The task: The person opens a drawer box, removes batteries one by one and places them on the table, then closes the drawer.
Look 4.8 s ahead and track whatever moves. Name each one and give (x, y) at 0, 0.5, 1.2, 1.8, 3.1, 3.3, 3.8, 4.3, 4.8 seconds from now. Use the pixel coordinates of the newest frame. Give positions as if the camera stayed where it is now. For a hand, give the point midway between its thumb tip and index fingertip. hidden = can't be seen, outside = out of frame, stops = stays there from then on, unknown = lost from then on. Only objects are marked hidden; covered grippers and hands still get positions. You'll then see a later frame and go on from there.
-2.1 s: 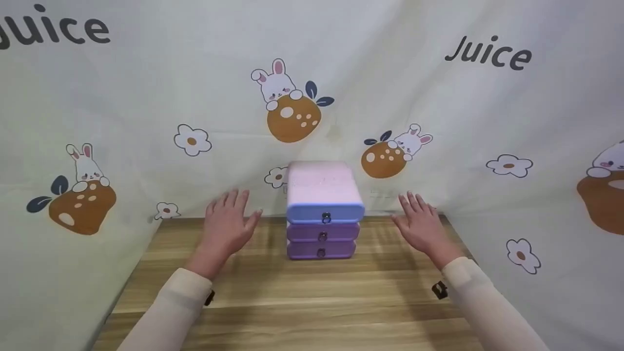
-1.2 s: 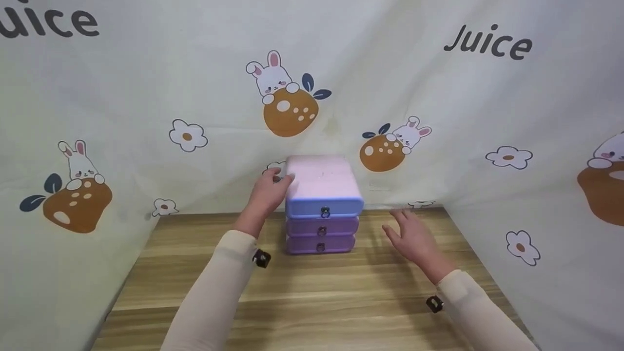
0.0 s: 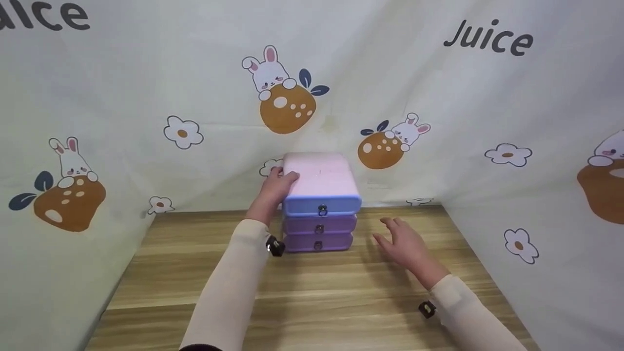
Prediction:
right hand: (374, 230) (360, 234) (320, 229) (315, 228) (318, 221) (317, 221) (319, 222) (319, 226) (318, 230)

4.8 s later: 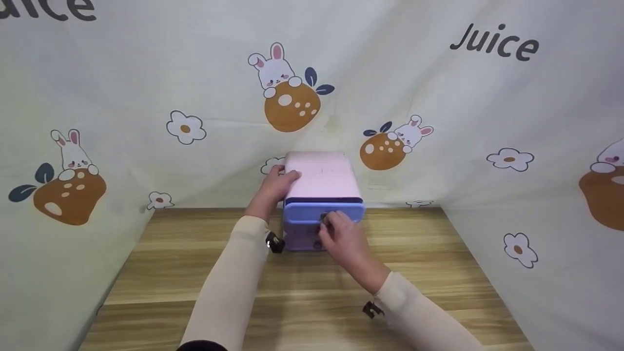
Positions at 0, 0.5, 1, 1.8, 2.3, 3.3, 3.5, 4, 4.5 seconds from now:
blue plastic drawer: (325, 211) (325, 213) (325, 215) (326, 216) (326, 218) (327, 223) stops
right hand: (320, 230) (322, 234) (322, 236) (324, 243) (324, 246) (326, 253) (327, 255) (327, 258) (329, 261)

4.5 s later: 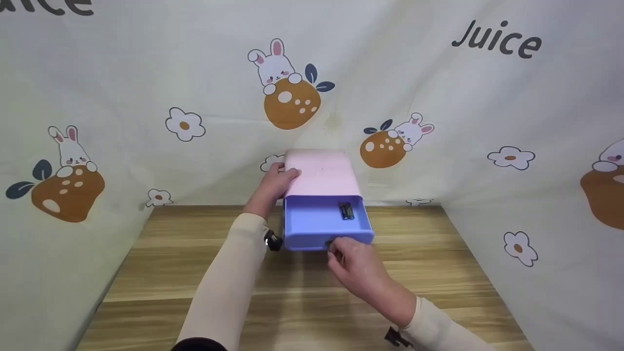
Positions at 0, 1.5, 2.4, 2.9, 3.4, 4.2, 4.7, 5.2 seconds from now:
right hand: (329, 259) (328, 269) (331, 214) (333, 219) stops

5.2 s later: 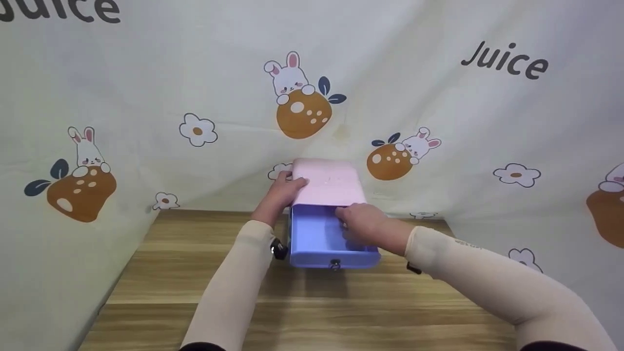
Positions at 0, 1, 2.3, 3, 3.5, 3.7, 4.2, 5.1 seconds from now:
black and green battery: (344, 223) (372, 197) (384, 182) (380, 183) (381, 184) (379, 187) (375, 197) (371, 211)
right hand: (341, 232) (362, 205) (374, 190) (373, 189) (373, 191) (372, 195) (369, 204) (364, 214)

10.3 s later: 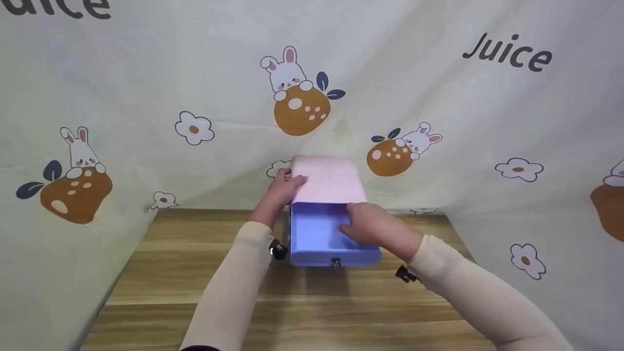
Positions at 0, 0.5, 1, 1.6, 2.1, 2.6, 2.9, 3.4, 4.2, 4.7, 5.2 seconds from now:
black and green battery: hidden hidden hidden hidden hidden hidden hidden (345, 222) (352, 216) (365, 203) (374, 195)
right hand: (342, 226) (343, 230) (346, 228) (346, 228) (341, 228) (342, 229) (342, 230) (341, 231) (347, 224) (356, 210) (364, 202)

